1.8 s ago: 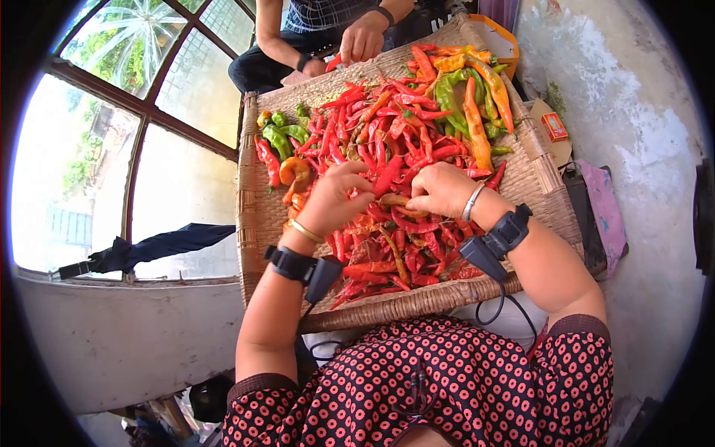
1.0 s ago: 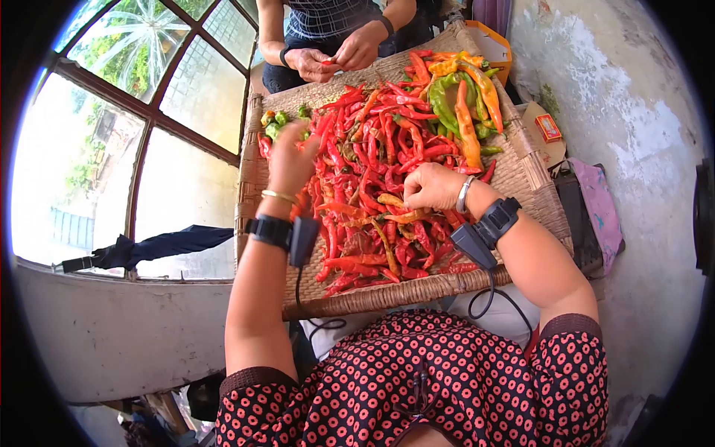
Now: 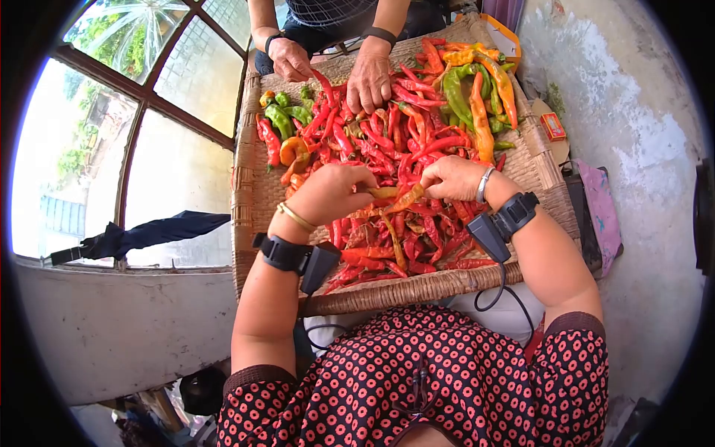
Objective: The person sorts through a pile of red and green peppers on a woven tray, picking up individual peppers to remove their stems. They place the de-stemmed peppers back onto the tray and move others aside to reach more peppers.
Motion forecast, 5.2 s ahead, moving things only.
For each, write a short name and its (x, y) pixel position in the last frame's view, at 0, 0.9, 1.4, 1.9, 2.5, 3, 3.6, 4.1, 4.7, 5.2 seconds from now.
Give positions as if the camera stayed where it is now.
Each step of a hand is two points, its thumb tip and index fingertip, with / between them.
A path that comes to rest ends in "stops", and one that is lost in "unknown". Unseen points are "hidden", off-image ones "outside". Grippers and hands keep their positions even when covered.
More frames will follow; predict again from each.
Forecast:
slim yellow-brown pepper: (382, 192) (370, 208) (365, 215) (365, 215) (365, 215) (365, 215) (365, 215) (365, 215) (365, 215) hidden
curved yellow pepper: (409, 198) (417, 228) stops
slender red pepper: hidden hidden hidden (401, 186) (418, 180) (426, 201) hidden hidden hidden hidden
tapered red pepper: hidden hidden hidden hidden hidden hidden hidden (413, 188) (364, 132) hidden
left hand: (367, 198)/(371, 190) (396, 203)/(395, 192) (335, 116)/(332, 105) (392, 201)/(396, 193) (401, 195)/(408, 179) (416, 207)/(424, 185) (336, 122)/(333, 111) (412, 198)/(416, 185) (372, 144)/(374, 134) (397, 220)/(401, 201)
right hand: (428, 196)/(426, 192) (423, 180)/(422, 172) (432, 189)/(432, 183) (421, 182)/(424, 186) (435, 194)/(431, 179) (432, 199)/(427, 198) (423, 194)/(427, 188) (423, 203)/(427, 198) (417, 170)/(417, 173) (431, 216)/(429, 203)

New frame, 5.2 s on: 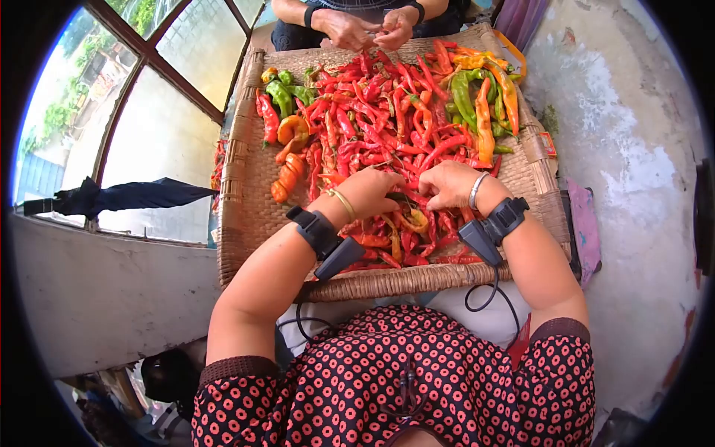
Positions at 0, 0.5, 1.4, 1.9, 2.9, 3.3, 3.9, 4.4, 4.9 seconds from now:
long red pepper: hidden hidden (400, 172) (390, 141) (367, 106) hidden hidden hidden hidden
glossy red pepper: hidden hidden hidden hidden hidden (409, 183) (346, 94) hidden hidden
left hand: (396, 206)/(401, 188) (365, 210)/(375, 197) (389, 195)/(388, 183) (395, 175)/(391, 182) (358, 123)/(364, 124) (402, 187)/(405, 173) (372, 146)/(370, 134) (404, 219)/(411, 200) (397, 158)/(397, 170)
right hand: (430, 207)/(428, 194) (430, 181)/(432, 183) (424, 159)/(429, 158) (413, 162)/(422, 166) (430, 164)/(432, 158) (427, 196)/(432, 192) (442, 196)/(443, 187) (436, 180)/(441, 178) (418, 156)/(416, 159)

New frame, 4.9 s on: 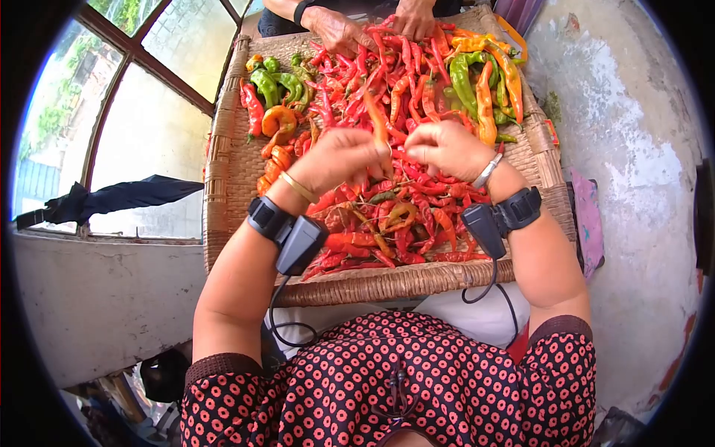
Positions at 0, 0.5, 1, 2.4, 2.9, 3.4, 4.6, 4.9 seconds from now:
slim orange pepper: (377, 118) (327, 90) hidden hidden hidden hidden hidden hidden
left hand: (387, 150)/(388, 162) (407, 193)/(411, 181) (339, 113)/(341, 106) (363, 170)/(366, 163) (317, 94)/(311, 74) (420, 131)/(407, 97) (390, 217)/(389, 195) (404, 203)/(397, 186)
right hand: (412, 147)/(410, 149) (409, 166)/(411, 170) (411, 162)/(412, 149) (402, 164)/(407, 169) (416, 120)/(415, 121) (472, 106)/(478, 101) (433, 140)/(432, 125) (446, 141)/(442, 136)

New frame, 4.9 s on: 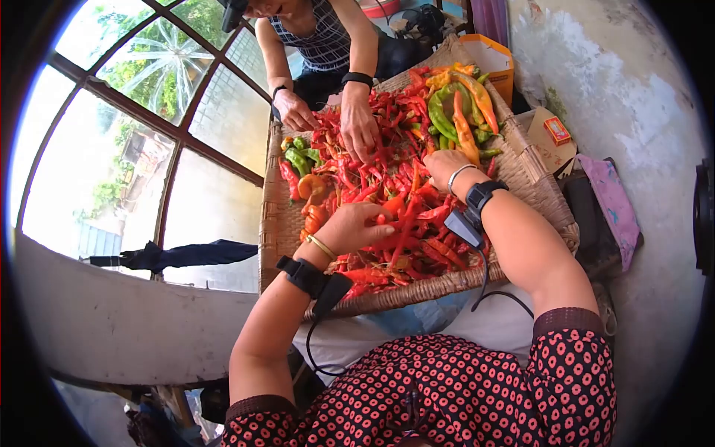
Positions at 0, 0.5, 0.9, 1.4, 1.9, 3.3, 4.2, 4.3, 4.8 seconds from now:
soft pale red pepper: hidden (389, 172) (377, 178) (374, 171) (354, 158) (366, 171) (370, 171) (347, 162) (340, 161)
left hand: (391, 230)/(387, 219) (385, 189)/(389, 184) (377, 194)/(380, 197) (374, 188)/(377, 190) (355, 171)/(360, 178) (365, 183)/(368, 180) (367, 186)/(378, 189) (348, 172)/(361, 173) (336, 170)/(347, 169)
right hand: (436, 173)/(434, 170) (395, 183)/(401, 190) (411, 162)/(413, 157) (431, 164)/(427, 148) (398, 133)/(401, 147) (382, 169)/(376, 169) (382, 174)/(377, 169) (391, 169)/(385, 166) (406, 138)/(408, 128)

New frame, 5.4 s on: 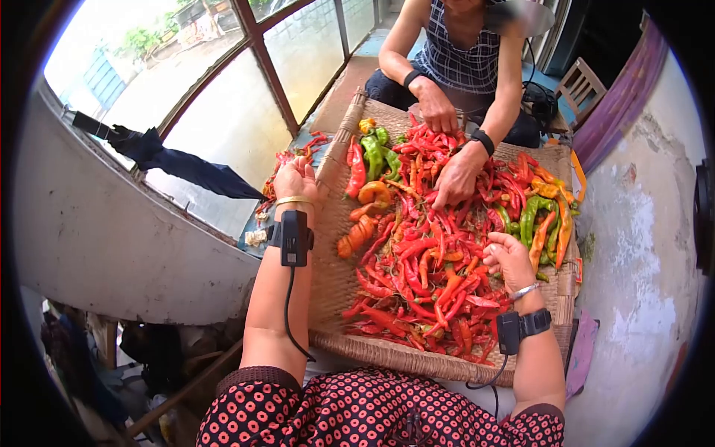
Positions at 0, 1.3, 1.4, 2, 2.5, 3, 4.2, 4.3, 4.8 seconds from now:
long red pepper: hidden (451, 292) (454, 289) (485, 281) (482, 268) (444, 214) stops
left hand: (293, 160)/(293, 156) (282, 152)/(286, 155) (291, 150)/(288, 147) (471, 282)/(473, 276) (461, 281)/(453, 285) (450, 253)/(462, 236) (455, 297)/(458, 288) (455, 293)/(461, 281) (467, 276)/(464, 278)
right hand: (493, 245)/(489, 236) (460, 291)/(456, 273) (466, 280)/(466, 272) (500, 258)/(491, 257) (501, 253)/(493, 255) (455, 305)/(452, 278) (459, 297)/(465, 284) (463, 289)/(471, 279) (478, 267)/(472, 263)

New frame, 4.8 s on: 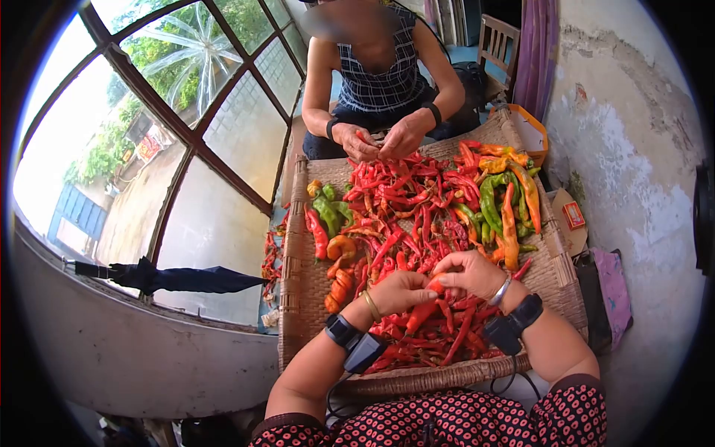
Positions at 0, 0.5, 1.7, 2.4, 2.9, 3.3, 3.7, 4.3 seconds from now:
plump orange-red pepper: (435, 287) (471, 190) (459, 219) stops
curved orange-red pepper: hidden hidden hidden (434, 274) (382, 217) hidden hidden hidden
left hand: (434, 290)/(436, 291) (412, 277)/(412, 280) (420, 320)/(423, 309) (443, 287)/(443, 276) (374, 235)/(377, 220) (399, 291)/(399, 275) (406, 293)/(409, 281) (384, 211)/(369, 201)
right hand: (440, 278)/(436, 276) (505, 198)/(501, 191) (448, 316)/(448, 311) (434, 277)/(428, 268) (434, 285)/(430, 274) (439, 332)/(432, 313) (444, 328)/(441, 310) (445, 327)/(443, 314)

